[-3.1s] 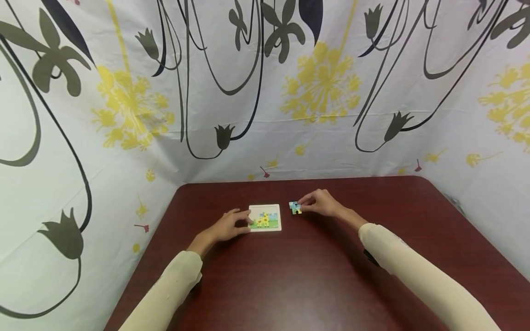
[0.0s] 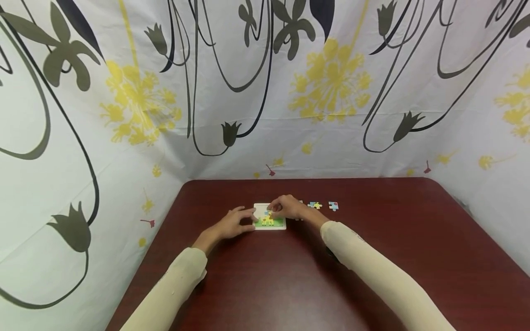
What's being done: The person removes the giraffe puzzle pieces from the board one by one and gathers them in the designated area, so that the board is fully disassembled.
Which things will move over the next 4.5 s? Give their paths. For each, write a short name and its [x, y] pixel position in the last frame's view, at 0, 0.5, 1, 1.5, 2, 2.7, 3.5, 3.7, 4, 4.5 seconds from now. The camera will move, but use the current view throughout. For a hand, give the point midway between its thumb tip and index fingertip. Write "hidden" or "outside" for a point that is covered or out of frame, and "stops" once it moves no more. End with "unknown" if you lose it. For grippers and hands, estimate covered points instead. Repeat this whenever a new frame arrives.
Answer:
yellow giraffe body puzzle piece: [269, 216] [270, 215] [269, 214] [270, 214] [274, 211] [293, 209] [313, 213] [316, 216] stops
right hand: [275, 214] [275, 214] [275, 213] [274, 210] [279, 205] [300, 204] [320, 208] [323, 210] [325, 212] [326, 214]

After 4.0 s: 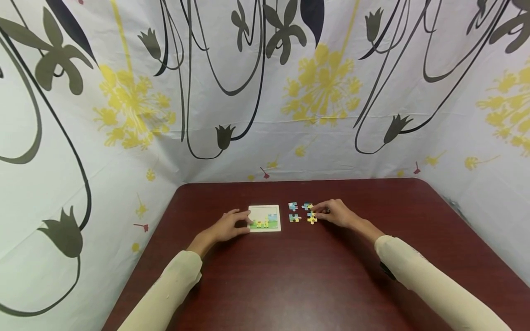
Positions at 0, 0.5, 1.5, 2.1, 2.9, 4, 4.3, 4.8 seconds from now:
right hand: [319, 213] [319, 215] [306, 211] [290, 210] [277, 217] [276, 214] [277, 214] [283, 208]

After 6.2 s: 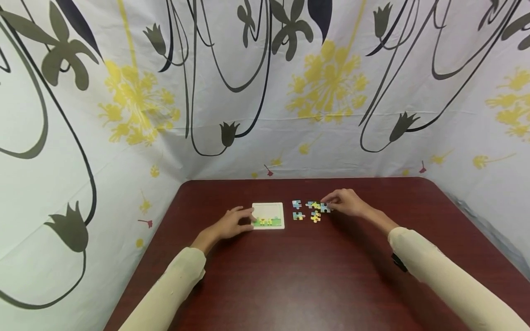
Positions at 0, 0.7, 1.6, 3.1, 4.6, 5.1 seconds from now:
light blue puzzle piece: [325, 208] [333, 215] stops
green corner puzzle piece with yellow tab: [257, 222] [257, 222] [257, 222] [256, 221] [259, 221] [273, 217]
right hand: [330, 204] [339, 211] [325, 208] [264, 220] [265, 216] [279, 211]

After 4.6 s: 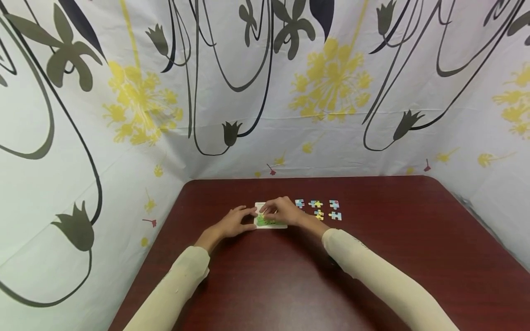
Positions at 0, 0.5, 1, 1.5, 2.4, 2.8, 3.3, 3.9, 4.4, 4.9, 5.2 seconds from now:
green corner puzzle piece with yellow tab: [262, 220] [276, 217] [293, 220] [304, 227] stops
green and yellow giraffe legs puzzle piece: [269, 221] [269, 221] [269, 221] [269, 221] [269, 221] [269, 221] [269, 221] [270, 221] [269, 220] [274, 216] [284, 216]
right hand: [267, 216] [281, 211] [300, 216] [310, 224] [309, 223] [296, 220] [282, 218] [276, 221] [276, 220] [282, 214] [294, 213]

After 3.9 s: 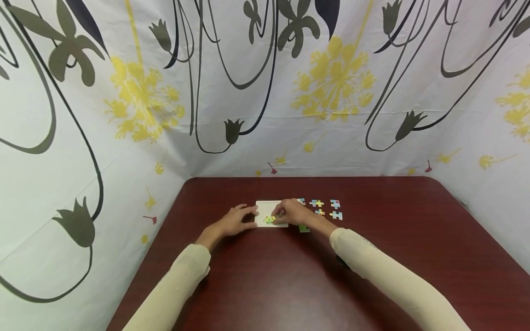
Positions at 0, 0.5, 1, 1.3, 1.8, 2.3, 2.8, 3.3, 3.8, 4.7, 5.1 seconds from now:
green and yellow giraffe legs puzzle piece: [271, 220] [271, 219] [276, 215] [286, 215] [307, 219] [320, 227] stops
right hand: [278, 220] [278, 218] [283, 213] [296, 212] [316, 217] [329, 224] [331, 225] [322, 220] [303, 218] [284, 220] [284, 219]

